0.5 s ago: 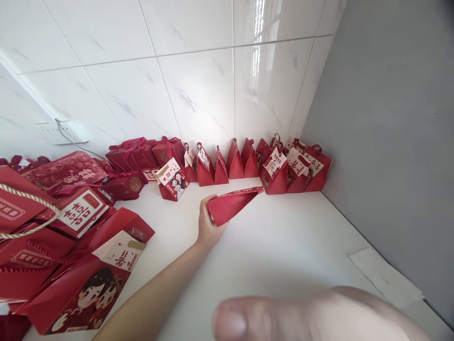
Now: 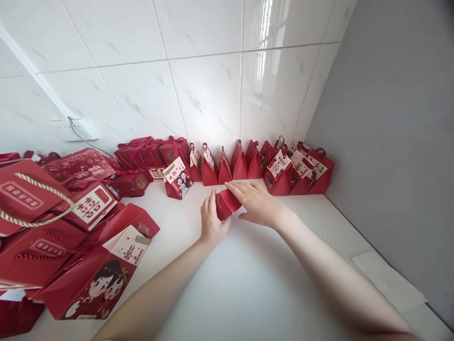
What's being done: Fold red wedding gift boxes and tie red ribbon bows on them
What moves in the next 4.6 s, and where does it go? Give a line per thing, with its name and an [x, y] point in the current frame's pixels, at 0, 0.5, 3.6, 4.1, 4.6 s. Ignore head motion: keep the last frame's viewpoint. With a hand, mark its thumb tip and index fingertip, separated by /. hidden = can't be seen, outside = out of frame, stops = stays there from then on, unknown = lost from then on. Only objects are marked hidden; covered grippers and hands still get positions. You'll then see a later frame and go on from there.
left hand: [230, 212]/[213, 189] [240, 220]/[229, 194] unknown
right hand: [240, 212]/[226, 186] [229, 209]/[231, 193] [209, 265]/[211, 266] [208, 262]/[209, 266] [207, 260]/[207, 265]

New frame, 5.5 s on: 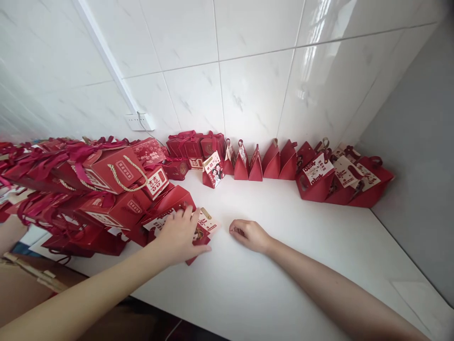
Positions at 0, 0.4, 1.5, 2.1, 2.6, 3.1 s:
red gift box with cartoon couple and gold strap: [198, 232] [193, 239] [253, 196] [253, 195] [251, 192] [258, 203]
left hand: [208, 249]/[203, 216] [198, 246]/[193, 215] [239, 190]/[243, 186] [237, 189]/[241, 189] [236, 185]/[237, 186] [248, 193]/[248, 188]
right hand: [235, 233]/[232, 235] [232, 231]/[230, 231] [263, 194]/[263, 194] [266, 192]/[266, 193] [264, 193]/[267, 189] [270, 181]/[269, 181]

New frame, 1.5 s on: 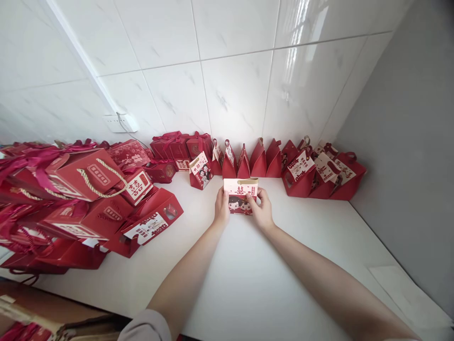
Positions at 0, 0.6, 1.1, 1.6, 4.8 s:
left hand: [226, 191]/[230, 186] [224, 190]/[229, 190] [223, 186]/[224, 187] [235, 193]/[236, 189] [233, 187]/[235, 185]
right hand: [249, 194]/[250, 193] [252, 192]/[253, 192] [250, 192]/[254, 188] [255, 180]/[254, 180] [258, 178]/[264, 158]

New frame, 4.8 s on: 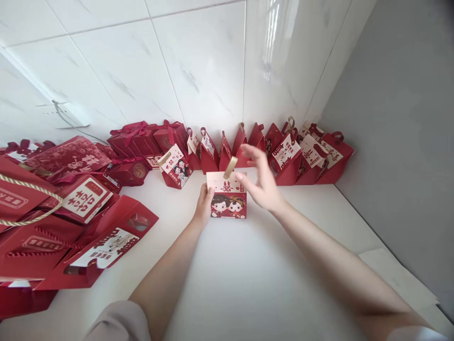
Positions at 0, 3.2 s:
red gift box with cartoon couple and gold strap: [228, 195] [226, 184]
right hand: [235, 178]/[242, 151] [237, 182]/[234, 181]

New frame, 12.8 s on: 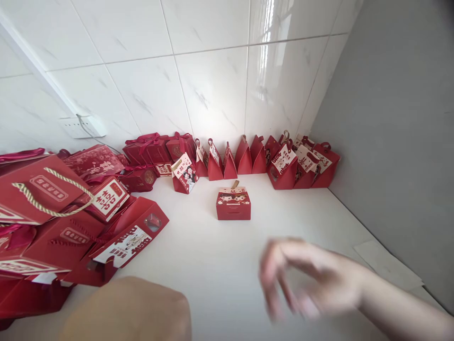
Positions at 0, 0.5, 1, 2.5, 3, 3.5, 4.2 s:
red gift box with cartoon couple and gold strap: [233, 203] [233, 201] [233, 201] [231, 192] [232, 192] [232, 192] [241, 199]
right hand: [271, 266]/[256, 254] [245, 204]/[243, 194] [242, 209]/[239, 201] unknown

